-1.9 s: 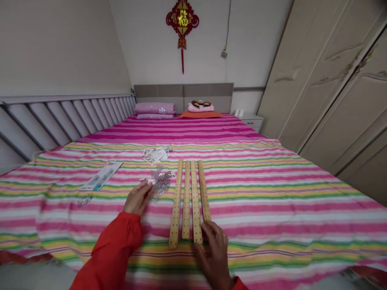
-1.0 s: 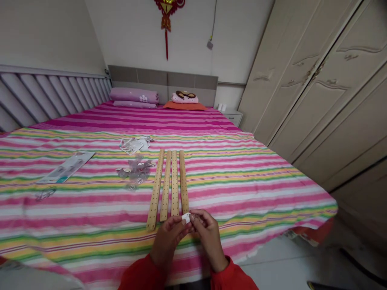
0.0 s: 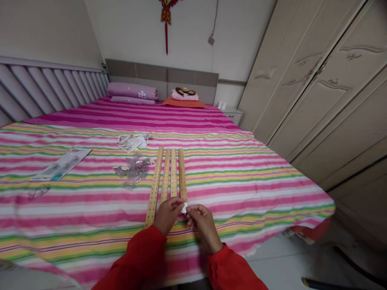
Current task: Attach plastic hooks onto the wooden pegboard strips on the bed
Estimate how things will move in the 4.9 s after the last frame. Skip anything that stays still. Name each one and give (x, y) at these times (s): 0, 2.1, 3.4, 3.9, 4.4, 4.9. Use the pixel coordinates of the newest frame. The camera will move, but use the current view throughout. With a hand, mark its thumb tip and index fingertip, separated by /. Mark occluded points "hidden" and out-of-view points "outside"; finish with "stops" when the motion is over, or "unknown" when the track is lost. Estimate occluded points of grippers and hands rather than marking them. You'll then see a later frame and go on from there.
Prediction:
white plastic hook: hidden hidden hidden (125, 168) (120, 162) (176, 192)
left hand: (186, 205)/(185, 203) (177, 213)/(183, 201) (166, 195)/(166, 183) (123, 171)/(125, 164) (123, 165)/(121, 158) (174, 192)/(176, 188)
right hand: (187, 206)/(188, 210) (181, 199)/(187, 204) (191, 197)/(190, 206) (194, 196)/(193, 203) (196, 196)/(195, 201) (187, 194)/(185, 190)

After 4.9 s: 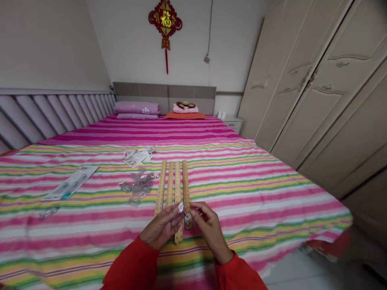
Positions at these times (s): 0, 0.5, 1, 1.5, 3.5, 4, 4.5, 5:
white plastic hook: (181, 207) (190, 215) (188, 204) stops
left hand: (179, 208)/(181, 203) (194, 210)/(193, 212) (189, 202)/(187, 197) (184, 205)/(188, 199) (181, 212)/(189, 203) (182, 210)/(186, 197) (158, 178)/(161, 176) (155, 174)/(157, 176)
right hand: (192, 210)/(190, 205) (193, 210)/(191, 206) (189, 199)/(189, 199) (190, 200)/(188, 199) unknown

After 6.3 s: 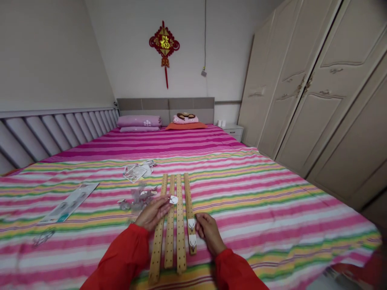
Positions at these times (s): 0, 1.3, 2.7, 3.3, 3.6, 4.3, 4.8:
white plastic hook: (174, 200) (190, 209) (190, 208) (189, 203) (187, 203) (190, 208) (190, 209)
left hand: (169, 198)/(170, 195) (194, 209)/(192, 206) (188, 211)/(189, 206) (194, 206)/(192, 205) (191, 203)/(190, 205) (189, 208)/(191, 206) (187, 211)/(191, 205)
right hand: (198, 212)/(197, 218) (192, 209)/(192, 205) (190, 201)/(190, 204) (189, 202)/(192, 204) (192, 201)/(192, 200) (192, 204)/(193, 207) (191, 205)/(194, 208)

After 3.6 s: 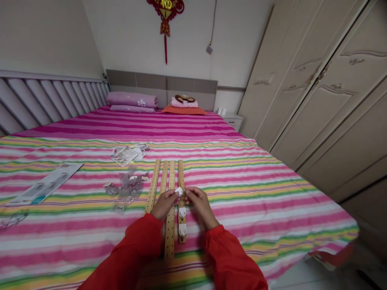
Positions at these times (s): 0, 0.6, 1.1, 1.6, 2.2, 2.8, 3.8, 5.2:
white plastic hook: (179, 192) (182, 196) (182, 197) (182, 199) (183, 201) (182, 197) stops
white plastic hook: hidden hidden hidden hidden hidden hidden (135, 167) (173, 202)
left hand: (183, 192)/(182, 194) (181, 196)/(184, 195) (179, 199)/(183, 193) (180, 198)/(183, 201) (180, 202)/(182, 200) (132, 176)/(135, 175) (140, 167)/(134, 167) (175, 202)/(173, 200)
right hand: (185, 191)/(184, 189) (184, 192)/(185, 196) (184, 193)/(186, 196) (184, 194)/(187, 195) (182, 194)/(186, 198) (185, 187)/(187, 198) (186, 188)/(188, 198) (177, 208)/(179, 205)

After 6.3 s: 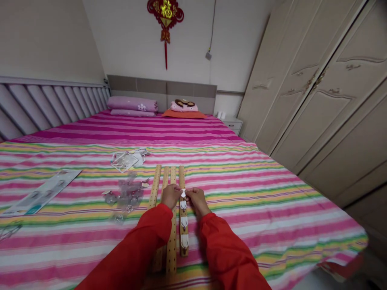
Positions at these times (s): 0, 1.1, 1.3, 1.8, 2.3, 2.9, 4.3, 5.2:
white plastic hook: hidden hidden hidden hidden hidden (145, 181) (166, 182) (180, 181)
left hand: (183, 192)/(181, 191) (180, 197)/(186, 196) (180, 198)/(185, 193) (179, 200)/(185, 193) (146, 184)/(148, 184) (148, 185)/(146, 186) (163, 184)/(163, 183) (178, 186)/(177, 184)

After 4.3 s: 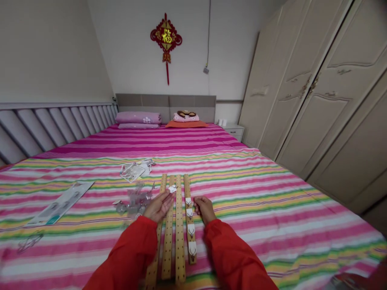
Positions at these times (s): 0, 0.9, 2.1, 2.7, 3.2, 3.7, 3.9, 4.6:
white plastic hook: (192, 248) (192, 248) (192, 248) (192, 248) (192, 248) (192, 248) (192, 248) (203, 285)
white plastic hook: (191, 229) (191, 229) (191, 229) (191, 229) (191, 229) (191, 229) (191, 229) (200, 258)
white plastic hook: (190, 213) (190, 213) (190, 213) (190, 213) (190, 213) (190, 213) (190, 213) (196, 234)
white plastic hook: (189, 201) (189, 201) (189, 201) (189, 201) (189, 201) (189, 201) (189, 201) (194, 219)
white plastic hook: (172, 189) (186, 189) (187, 190) (188, 191) (188, 193) (188, 192) (187, 192) (192, 207)
wooden pegboard strip: (189, 211) (189, 211) (189, 211) (189, 211) (189, 211) (189, 211) (189, 211) (196, 231)
left hand: (169, 192)/(169, 191) (184, 193)/(182, 192) (185, 192)/(187, 187) (185, 191)/(189, 189) (186, 193)/(189, 193) (183, 197)/(188, 191) (183, 199)/(187, 193) (186, 220)/(193, 212)
right hand: (194, 197)/(196, 201) (189, 193)/(188, 195) (187, 187)/(188, 188) (188, 189)/(189, 189) unknown

